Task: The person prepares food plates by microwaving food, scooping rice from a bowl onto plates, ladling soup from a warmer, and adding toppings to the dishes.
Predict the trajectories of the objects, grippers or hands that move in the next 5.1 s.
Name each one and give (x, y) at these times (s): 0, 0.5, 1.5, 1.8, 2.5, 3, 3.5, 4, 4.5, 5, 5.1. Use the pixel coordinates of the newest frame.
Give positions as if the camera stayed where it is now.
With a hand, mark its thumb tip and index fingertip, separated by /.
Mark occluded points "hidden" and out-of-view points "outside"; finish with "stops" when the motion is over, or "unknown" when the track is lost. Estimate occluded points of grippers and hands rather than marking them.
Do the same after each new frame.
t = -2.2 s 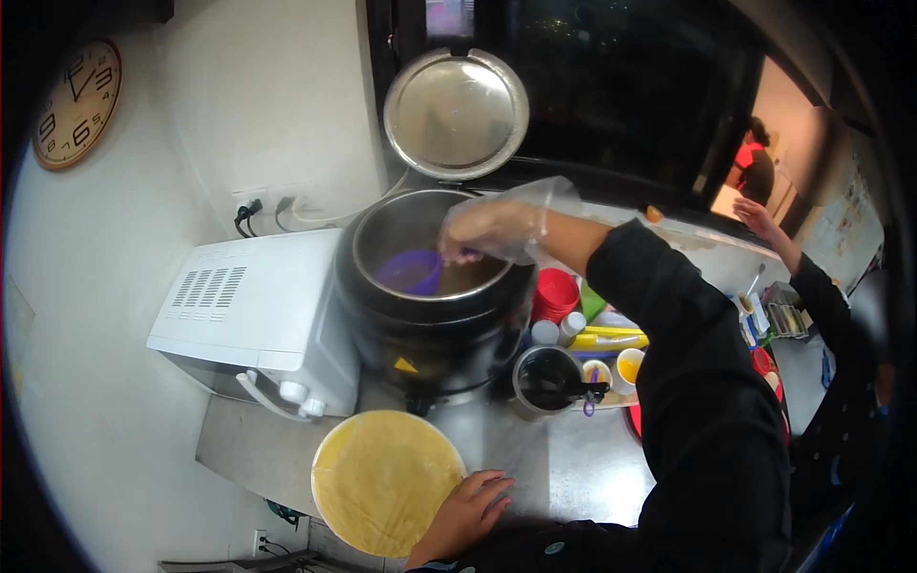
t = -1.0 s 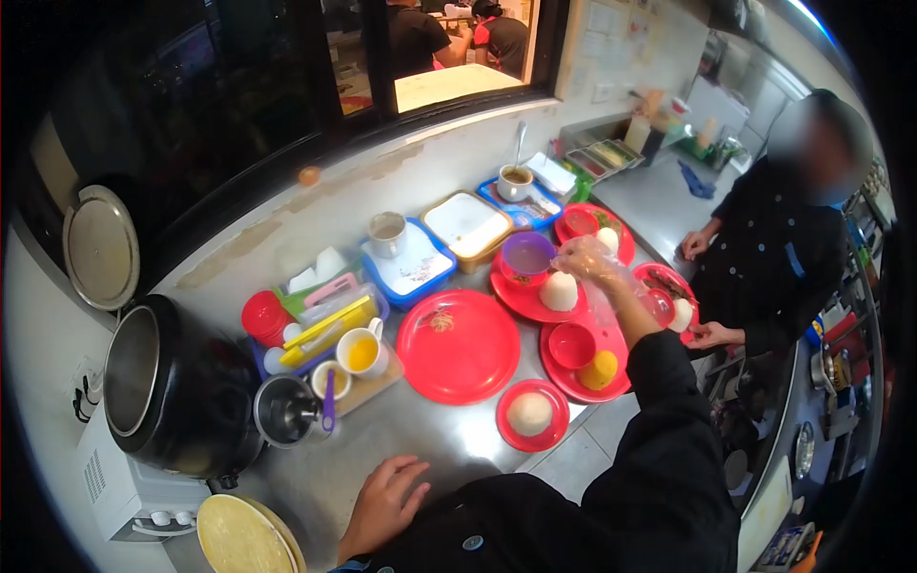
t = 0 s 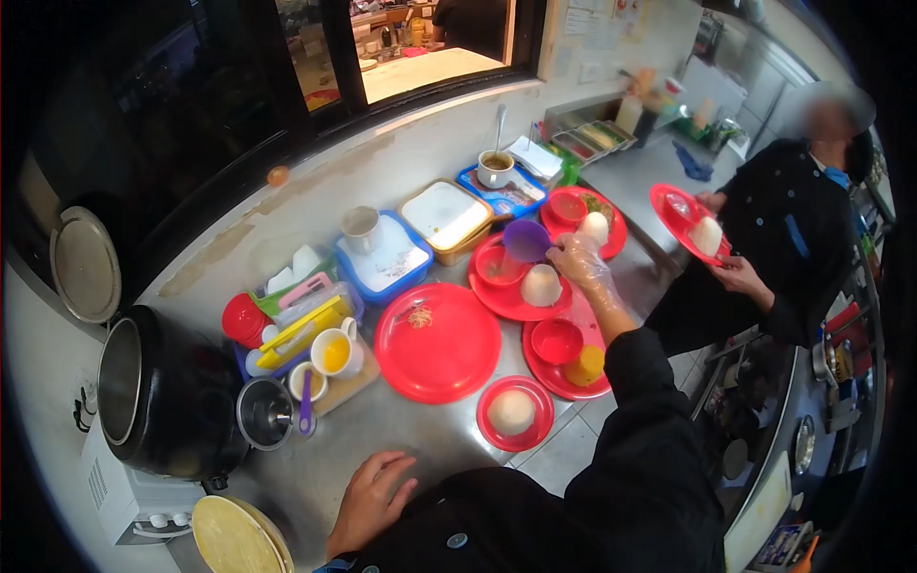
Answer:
purple ladle: (524, 241) (521, 235) (206, 345) (263, 406) stops
metal soup warmer lid: (85, 266) (85, 266) (85, 266) (85, 266) (80, 274) (121, 378) stops
small red bowl: (242, 315) (242, 315) (242, 315) (242, 315) (242, 315) (234, 315) (289, 319) (376, 324) (399, 334) stops
left hand: (415, 484)/(411, 464) (410, 489)/(407, 469) (130, 489)/(118, 474) (80, 365)/(71, 341) (63, 259)/(74, 242) (113, 429)/(94, 395) (163, 538)/(143, 522) (184, 544)/(172, 532) (236, 535)/(221, 520) (401, 440)/(399, 412) (417, 407)/(413, 386)
right hand: (554, 252)/(560, 252) (547, 256)/(550, 252) (190, 374)/(188, 366) (249, 422)/(241, 409) (242, 343)/(226, 308) (237, 343)/(227, 310) (227, 385)/(220, 378) (377, 379)/(364, 309) (403, 374)/(404, 303) (579, 507)/(596, 494) (574, 536)/(589, 525)

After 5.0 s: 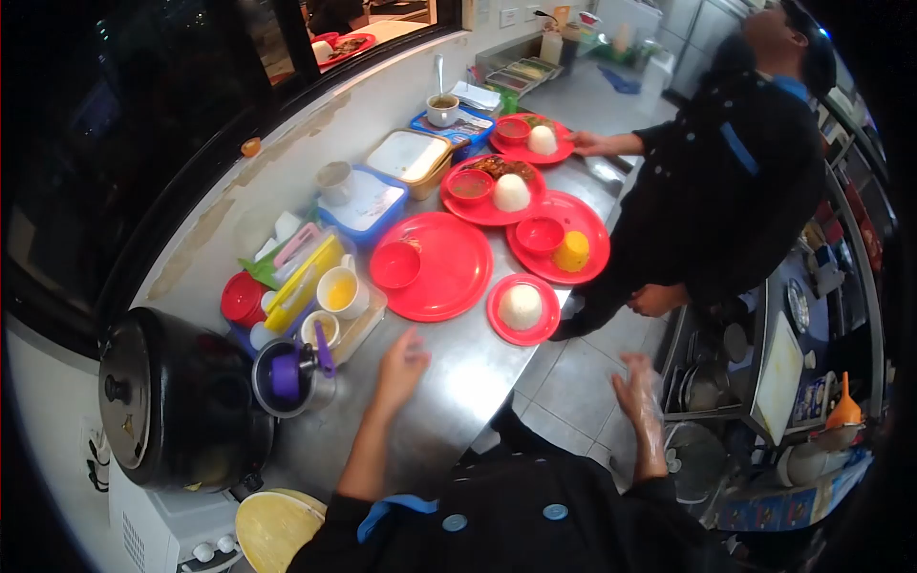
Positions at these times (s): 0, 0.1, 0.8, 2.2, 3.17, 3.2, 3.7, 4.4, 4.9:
left hand: (428, 354)/(417, 329) (432, 321)/(421, 306) (699, 395)/(699, 381) (588, 153)/(581, 158) (653, 244)/(651, 250) (654, 239)/(651, 246) (670, 221)/(669, 227) (687, 222)/(685, 228) (707, 271)/(704, 275)
right hand: (614, 377)/(624, 358) (619, 412)/(629, 394) (683, 423)/(689, 412) (729, 215)/(726, 211) (556, 60)/(546, 53) (552, 62)/(542, 55) (538, 69)/(534, 68) (565, 56)/(557, 56) (718, 185)/(718, 191)

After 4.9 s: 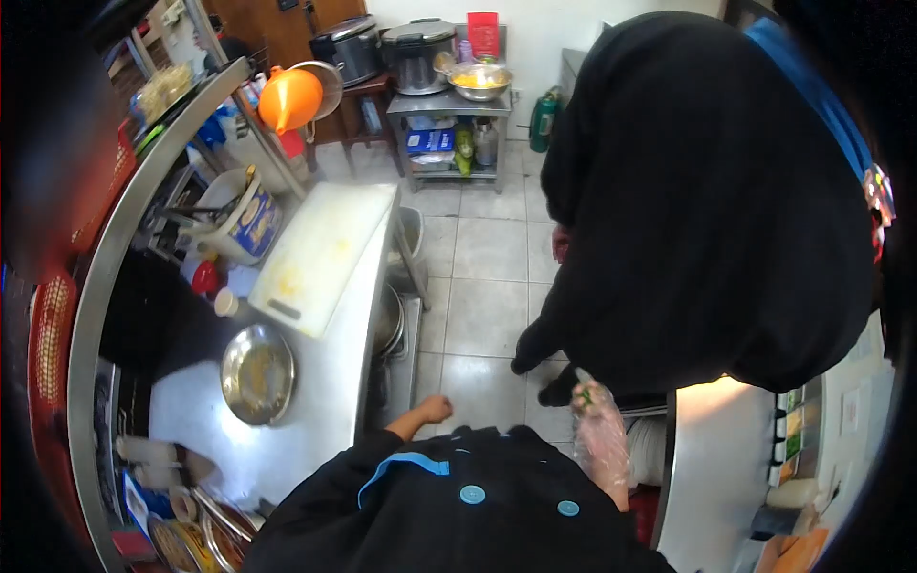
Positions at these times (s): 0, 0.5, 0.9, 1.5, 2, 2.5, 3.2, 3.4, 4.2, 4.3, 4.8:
pinch of chopped green garnish: (585, 397) (506, 163) (575, 85) (690, 194) (695, 194) (695, 206) (707, 151) (703, 169) hidden hidden hidden
left hand: (454, 411)/(452, 410) (475, 282)/(477, 279) (453, 238)/(450, 242) (527, 164)/(529, 164) (684, 200)/(682, 203) (679, 159)/(685, 165) (652, 148)/(653, 149) stops
right hand: (600, 394)/(594, 384) (516, 161)/(511, 156) (584, 90)/(587, 87) (695, 192)/(700, 194) (694, 192)/(700, 195) (690, 204)/(694, 205) (710, 152)/(710, 153) (703, 169)/(705, 170) (709, 156)/(710, 158) (706, 158)/(707, 161) (672, 201)/(674, 200)

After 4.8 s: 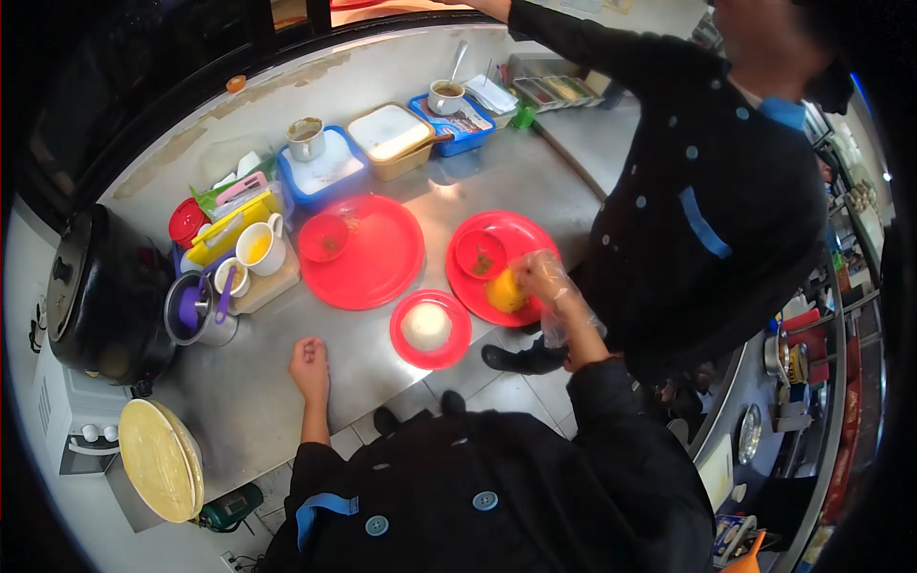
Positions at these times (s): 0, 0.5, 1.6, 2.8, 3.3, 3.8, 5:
left hand: (318, 341)/(317, 341) (317, 340)/(317, 341) (318, 341)/(316, 341) (377, 238)/(370, 239) (335, 309)/(327, 297) (333, 327)/(327, 323) (332, 327)/(326, 325)
right hand: (524, 276)/(518, 275) (530, 262)/(527, 265) (386, 197)/(383, 197) (540, 247)/(537, 245) (497, 244)/(492, 236) (534, 264)/(527, 261) (324, 202)/(326, 209)

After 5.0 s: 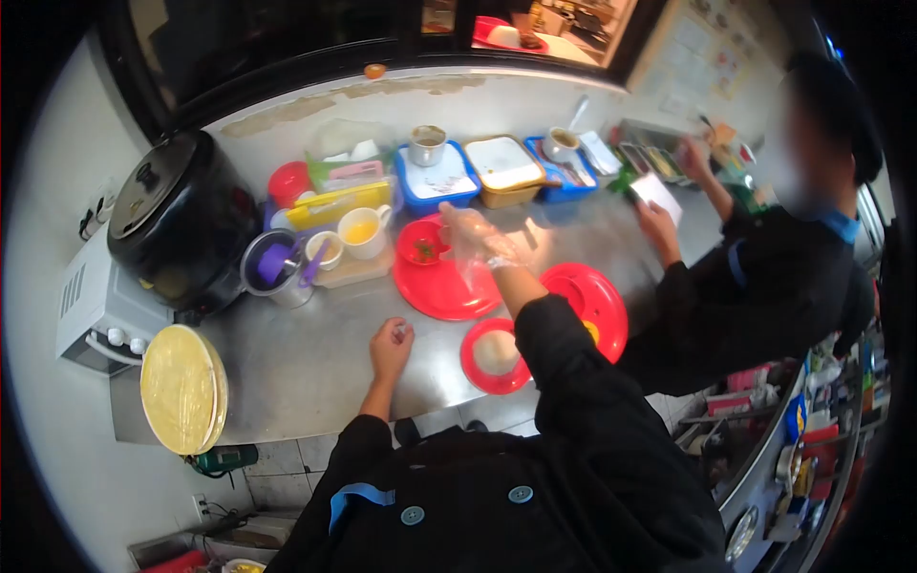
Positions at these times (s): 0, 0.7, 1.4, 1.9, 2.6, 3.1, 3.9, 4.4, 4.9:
red plate with yellow rice: (582, 312) (582, 312) (582, 307) (577, 275) (572, 273) (572, 273) (569, 275) (570, 276) (573, 285)
white paper napkin: hidden hidden hidden hidden hidden (493, 176) (587, 249) (590, 269) (615, 285)
left hand: (409, 327)/(404, 323) (407, 327)/(401, 323) (435, 310)/(419, 304) (439, 311)/(435, 317) (368, 165)/(361, 152) (479, 173)/(475, 164) (553, 305)/(544, 302) stops
right hand: (442, 211)/(439, 218) (486, 276)/(475, 266) (599, 349)/(591, 360) (594, 330)/(587, 340) (605, 349)/(600, 354) (590, 263)/(593, 236) (588, 240)/(585, 241) (590, 275)/(588, 267) (615, 284)/(610, 283)

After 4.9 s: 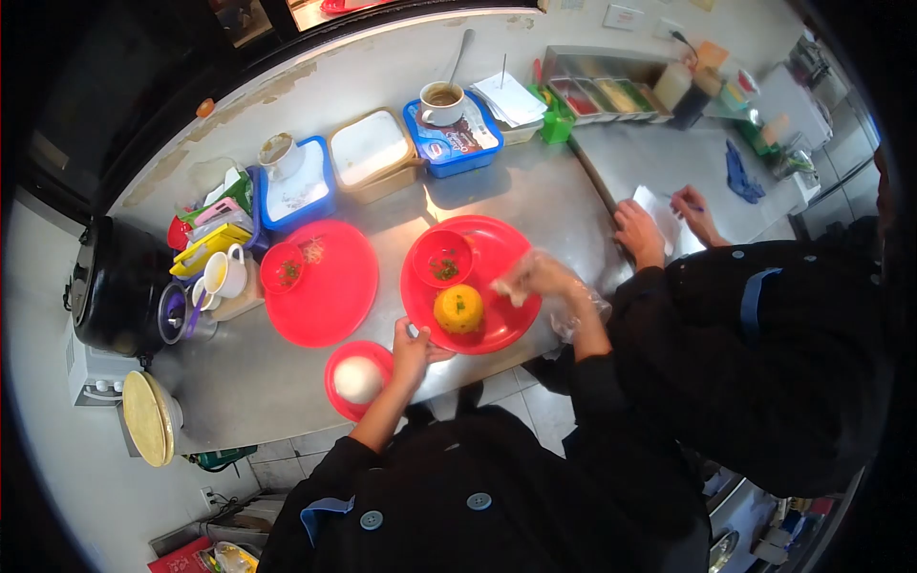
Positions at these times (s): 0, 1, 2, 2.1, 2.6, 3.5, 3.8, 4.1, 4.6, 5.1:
red plate with yellow rice: (470, 284) (484, 244) stops
left hand: (425, 326)/(419, 320) (416, 474)/(418, 471) (342, 523)/(343, 516) (312, 533)/(313, 532) (283, 524)/(285, 520) (144, 442)/(144, 438) (133, 430)/(129, 426) (132, 432)/(133, 430) (113, 410)/(109, 410) (113, 387)/(112, 391)
right hand: (508, 288)/(503, 286) (425, 560)/(429, 558) (472, 527)/(474, 525) (459, 521)/(463, 521) (355, 488)/(353, 483) (145, 400)/(152, 391) (157, 383)/(160, 377) (153, 401)/(161, 401) (162, 389)/(167, 387) (158, 398)/(162, 396)

